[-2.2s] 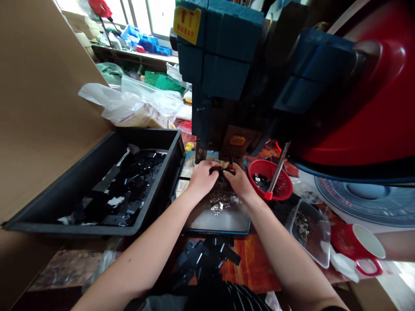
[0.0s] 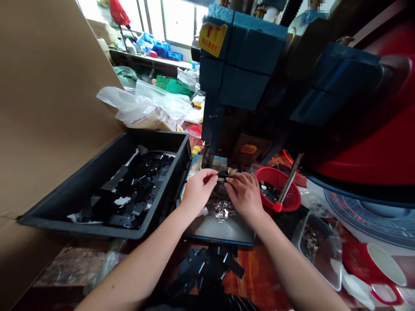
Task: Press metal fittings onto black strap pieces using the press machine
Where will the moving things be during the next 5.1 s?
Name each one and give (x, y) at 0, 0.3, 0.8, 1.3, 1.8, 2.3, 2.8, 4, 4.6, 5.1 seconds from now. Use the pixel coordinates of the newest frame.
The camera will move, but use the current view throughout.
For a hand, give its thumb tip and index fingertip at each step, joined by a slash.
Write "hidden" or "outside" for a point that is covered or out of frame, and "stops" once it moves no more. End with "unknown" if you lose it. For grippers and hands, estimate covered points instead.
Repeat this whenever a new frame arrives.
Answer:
black strap piece: (222, 176) (223, 175) (225, 177) (224, 176) (227, 179) (227, 179) (251, 179) hidden hidden hidden
black strap piece: hidden hidden hidden hidden hidden hidden hidden hidden (238, 260) (219, 212)
left hand: (216, 177)/(217, 175) (217, 175)/(220, 173) (221, 175)/(222, 174) (220, 175)/(223, 172) (209, 198)/(212, 196) (206, 210)/(210, 205) (205, 266)/(211, 260) (233, 267)/(231, 265) (230, 262)/(234, 261) (214, 216)/(215, 211)
right hand: (227, 185)/(225, 180) (226, 186)/(225, 181) (231, 187)/(228, 180) (229, 185)/(226, 180) (282, 210)/(262, 207) (250, 196)/(246, 194) (255, 182)/(256, 186) (233, 179)/(231, 181) (233, 177)/(232, 177) (230, 212)/(224, 211)

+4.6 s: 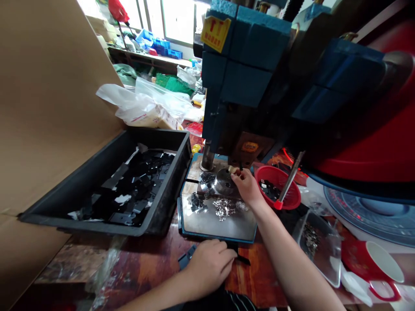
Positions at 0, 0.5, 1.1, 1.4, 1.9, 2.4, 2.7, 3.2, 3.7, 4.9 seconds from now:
black strap piece: (239, 257) (220, 210) (218, 213) (220, 205) (223, 175) (225, 174) (226, 174) (227, 177) (227, 177) (224, 173)
left hand: (231, 259)/(235, 258) (214, 214)/(216, 208) (222, 219)/(221, 210) (217, 205)/(219, 196) (222, 174)/(224, 171) (222, 174)/(227, 170) (223, 173)/(229, 169) (208, 221)/(210, 207) (202, 229)/(211, 223) (218, 177)/(218, 175)
right hand: (234, 175)/(232, 175) (231, 210)/(224, 209) (223, 211)/(222, 211) (226, 205)/(220, 201) (233, 177)/(231, 175) (233, 176)/(232, 173) (232, 175)/(230, 172) (247, 215)/(242, 208) (245, 240)/(238, 236) (226, 184)/(225, 177)

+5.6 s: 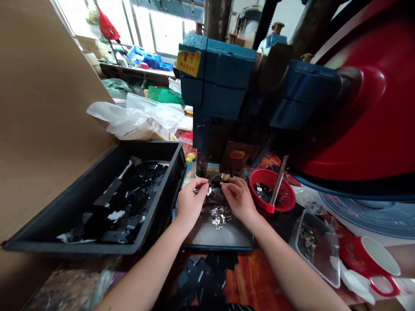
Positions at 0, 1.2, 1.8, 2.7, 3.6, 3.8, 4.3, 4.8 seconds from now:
left hand: (208, 185)/(208, 182) (216, 180)/(218, 178) (214, 197)/(215, 193) (202, 211)/(203, 201) (211, 290)/(219, 269) (211, 284)/(216, 278) (213, 278)/(216, 276) (200, 221)/(206, 220)
right hand: (223, 189)/(220, 185) (223, 191)/(221, 184) (282, 208)/(260, 205) unknown

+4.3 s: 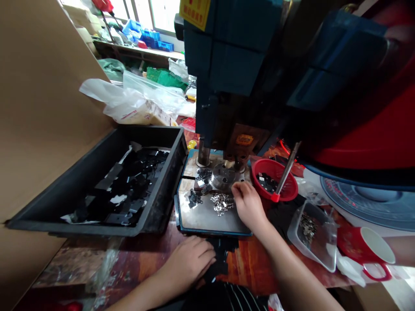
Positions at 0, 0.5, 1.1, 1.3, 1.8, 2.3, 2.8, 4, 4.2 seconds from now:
black strap piece: hidden (204, 212) (212, 212) (214, 212) (214, 208) (221, 170) (221, 168) (223, 173) (223, 173)
left hand: (213, 259)/(215, 258) (201, 207)/(207, 206) (209, 215)/(212, 201) (211, 216)/(218, 203) (215, 213)/(213, 196) (219, 170)/(220, 168) (217, 169)/(222, 165) (201, 230)/(204, 209) (199, 228)/(203, 211)
right hand: (233, 188)/(230, 191) (227, 170)/(226, 170) (228, 202)/(220, 198) (223, 207)/(216, 211) (223, 203)/(218, 207) (231, 173)/(228, 172) (229, 170)/(226, 167) (239, 218)/(236, 206) (238, 224)/(235, 211)

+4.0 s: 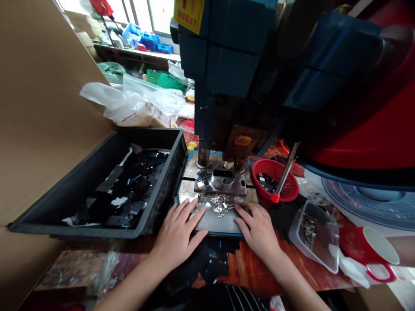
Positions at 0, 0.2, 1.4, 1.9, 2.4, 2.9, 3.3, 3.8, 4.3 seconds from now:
left hand: (201, 231)/(205, 210) (199, 229)/(203, 212) (202, 219)/(203, 211) (203, 212)/(210, 207) (215, 176)/(215, 172) (219, 170)/(218, 169) (217, 171)/(221, 166) stops
right hand: (239, 219)/(236, 207) (239, 225)/(235, 212) (233, 202)/(230, 201) (229, 173)/(226, 173) (228, 180)/(225, 172) stops

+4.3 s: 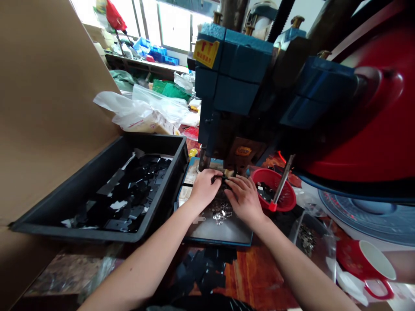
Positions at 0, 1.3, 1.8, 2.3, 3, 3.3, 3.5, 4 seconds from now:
black strap piece: (222, 178) (223, 180) (224, 181) (224, 180) (253, 177) hidden hidden hidden
left hand: (218, 177)/(223, 175) (208, 194)/(209, 187) (223, 193)/(217, 176) (197, 225)/(199, 220) (197, 221)/(198, 213) (192, 232)/(195, 224) (183, 262)/(188, 253) (179, 270)/(181, 260)
right hand: (227, 190)/(225, 181) (274, 209)/(260, 207) (275, 209)/(256, 209) (278, 208)/(258, 205) (256, 180)/(257, 183) (271, 214)/(272, 206) (253, 264)/(251, 254) (245, 270)/(244, 265)

